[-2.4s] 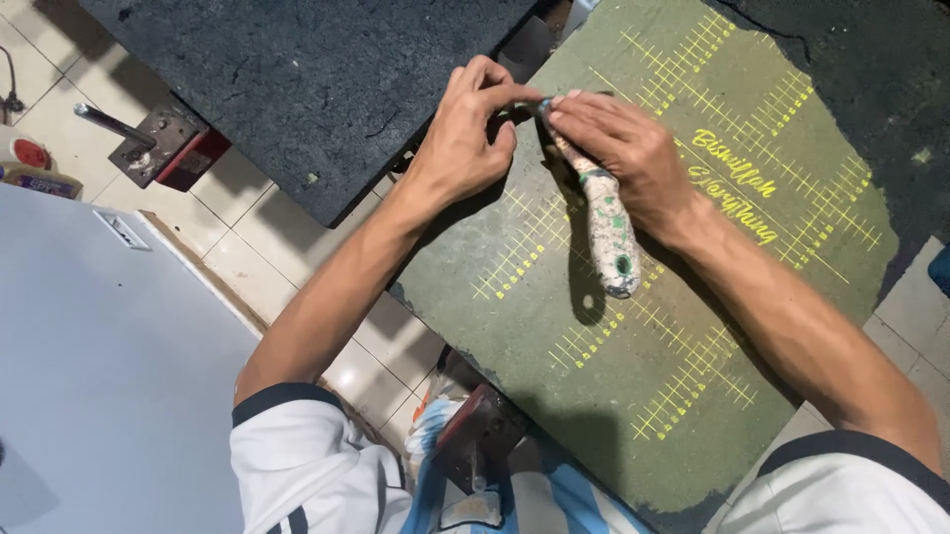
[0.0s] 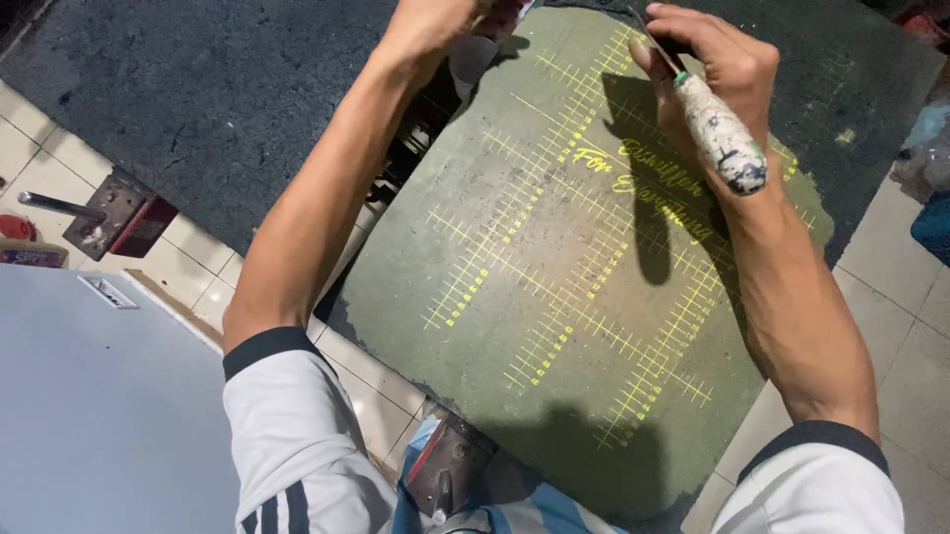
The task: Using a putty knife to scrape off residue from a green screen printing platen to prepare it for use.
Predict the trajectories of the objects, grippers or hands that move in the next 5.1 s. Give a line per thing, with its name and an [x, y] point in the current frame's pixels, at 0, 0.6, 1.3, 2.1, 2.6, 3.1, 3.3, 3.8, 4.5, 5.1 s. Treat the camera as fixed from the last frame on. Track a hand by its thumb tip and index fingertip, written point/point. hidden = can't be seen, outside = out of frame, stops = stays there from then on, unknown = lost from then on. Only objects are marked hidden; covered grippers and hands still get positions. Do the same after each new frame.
paint-speckled putty knife: [695, 93] [663, 147] [615, 274] [620, 272] [624, 272] [623, 269] [622, 265] [624, 262] [626, 254] [630, 253]
left hand: [499, 0]/outside [504, 19]/[519, 45] [573, 253]/[518, 135] [587, 265]/[527, 139] stops
right hand: [635, 41]/[647, 30] [590, 109]/[598, 69] [572, 239]/[569, 201] [577, 233]/[568, 198] [579, 233]/[567, 197] [580, 229]/[567, 196] [580, 228]/[567, 196] [576, 226]/[566, 193] [576, 224]/[566, 191] [583, 220]/[567, 190]

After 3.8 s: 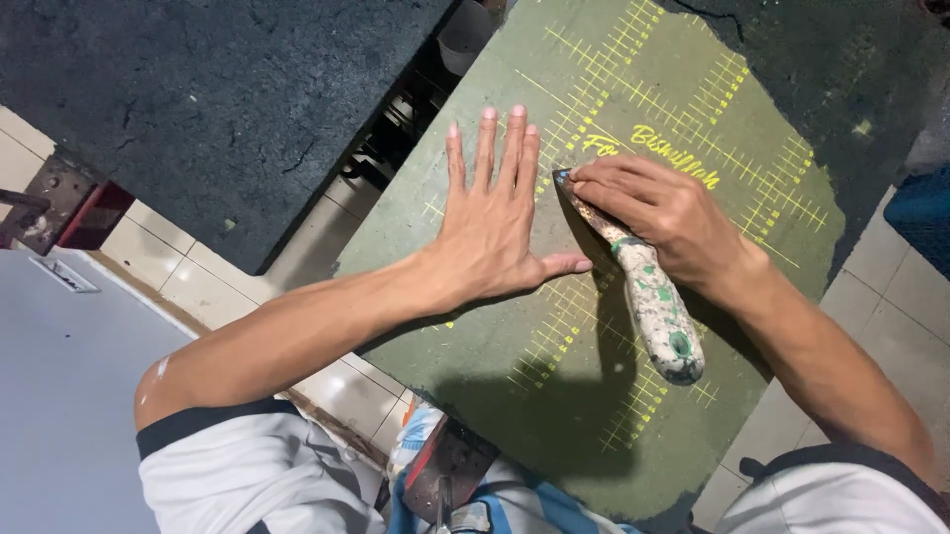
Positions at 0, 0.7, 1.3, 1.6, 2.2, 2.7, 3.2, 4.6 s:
paint-speckled putty knife: [637, 261] [640, 253] [643, 251] [640, 254] [596, 274] [578, 275] [574, 268] [608, 267]
left hand: [593, 262]/[534, 123] [593, 263]/[534, 125] [594, 263]/[535, 123] [594, 264]/[535, 124] [577, 261]/[534, 126] [561, 256]/[533, 128] [548, 256]/[529, 128] [577, 259]/[529, 131]
right hand: [586, 220]/[577, 185] [586, 219]/[577, 183] [594, 214]/[578, 181] [590, 224]/[582, 184] [573, 225]/[565, 189] [571, 213]/[562, 192] [574, 210]/[563, 192] [571, 233]/[573, 189]

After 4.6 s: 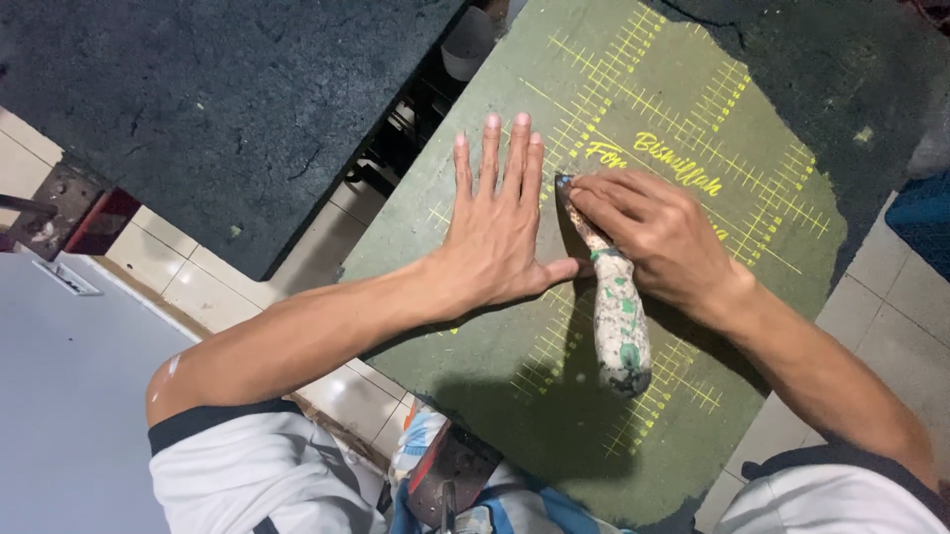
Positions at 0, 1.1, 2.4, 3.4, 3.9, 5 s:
paint-speckled putty knife: [613, 273] [630, 264] [572, 270] [566, 271] [581, 268] [619, 266]
left hand: [581, 264]/[534, 138] [598, 270]/[534, 137] [563, 259]/[533, 138] [547, 257]/[533, 138] [553, 264]/[533, 137] [586, 267]/[534, 136]
right hand: [576, 239]/[578, 195] [590, 229]/[585, 189] [576, 211]/[567, 194] [576, 212]/[571, 200] [578, 216]/[574, 197] [581, 234]/[588, 188]

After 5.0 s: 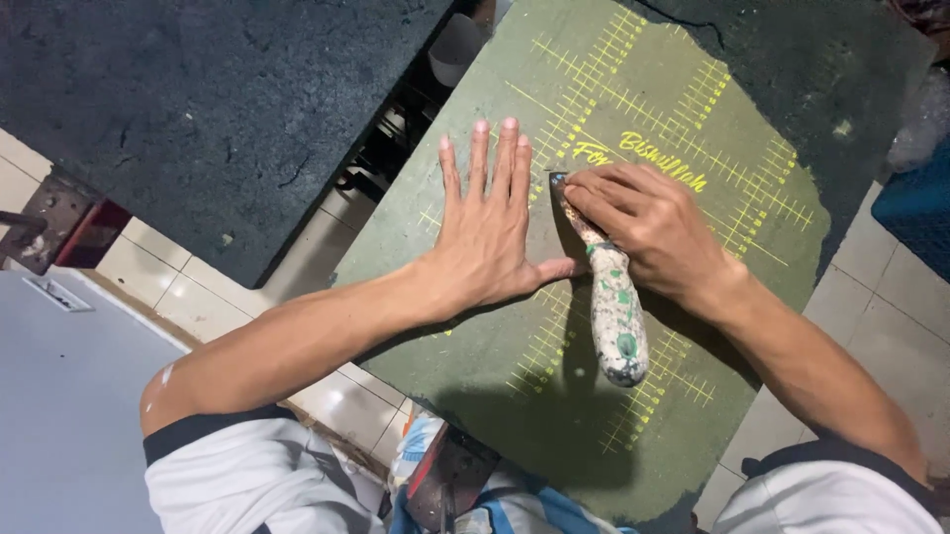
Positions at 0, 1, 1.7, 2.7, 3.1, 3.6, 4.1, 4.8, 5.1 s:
paint-speckled putty knife: [609, 266] [633, 250] [637, 246] [576, 272] [561, 270] [556, 271] [548, 272] stops
left hand: [577, 267]/[522, 141] [588, 271]/[522, 142] [588, 272]/[522, 143] [565, 266]/[521, 143] [535, 263]/[521, 143] [539, 257]/[521, 142] [554, 248]/[520, 145] [506, 244]/[520, 143] [527, 240]/[519, 144]
right hand: [570, 235]/[576, 189] [592, 222]/[583, 184] [590, 223]/[580, 178] [565, 223]/[557, 199] [564, 214]/[557, 200] [562, 210]/[548, 197] [554, 210]/[550, 200] stops

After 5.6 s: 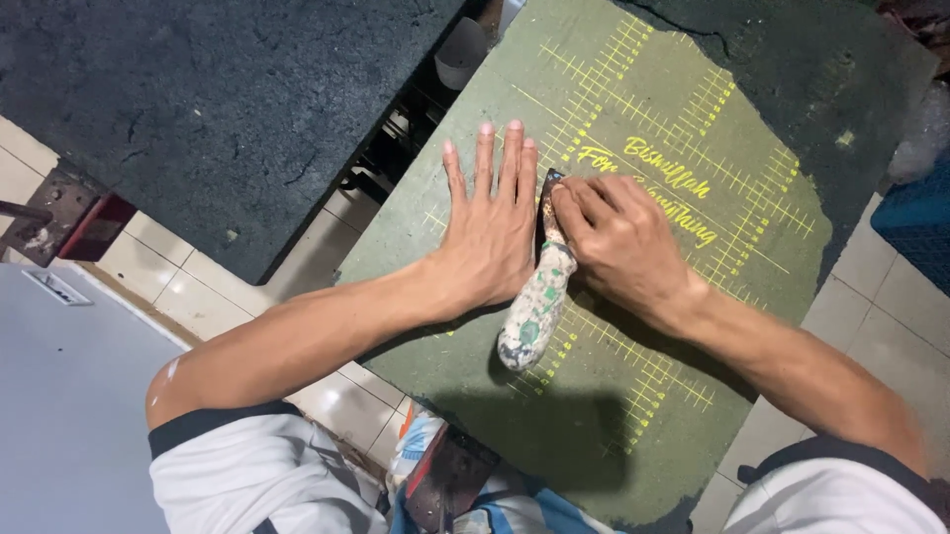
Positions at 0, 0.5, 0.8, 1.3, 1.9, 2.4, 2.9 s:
paint-speckled putty knife: [557, 261] [556, 263] [554, 269] [563, 273] [581, 269] [621, 255] [636, 266]
left hand: [499, 252]/[526, 143] [522, 243]/[526, 145] [561, 251]/[526, 148] [528, 257]/[536, 152] [552, 260]/[556, 162] [563, 223]/[571, 133] [551, 153]/[560, 133]
right hand: [568, 211]/[562, 200] [566, 211]/[563, 200] [565, 212]/[563, 203] [568, 209]/[565, 199] [571, 205]/[567, 194] [589, 182]/[585, 170] [598, 190]/[590, 177]

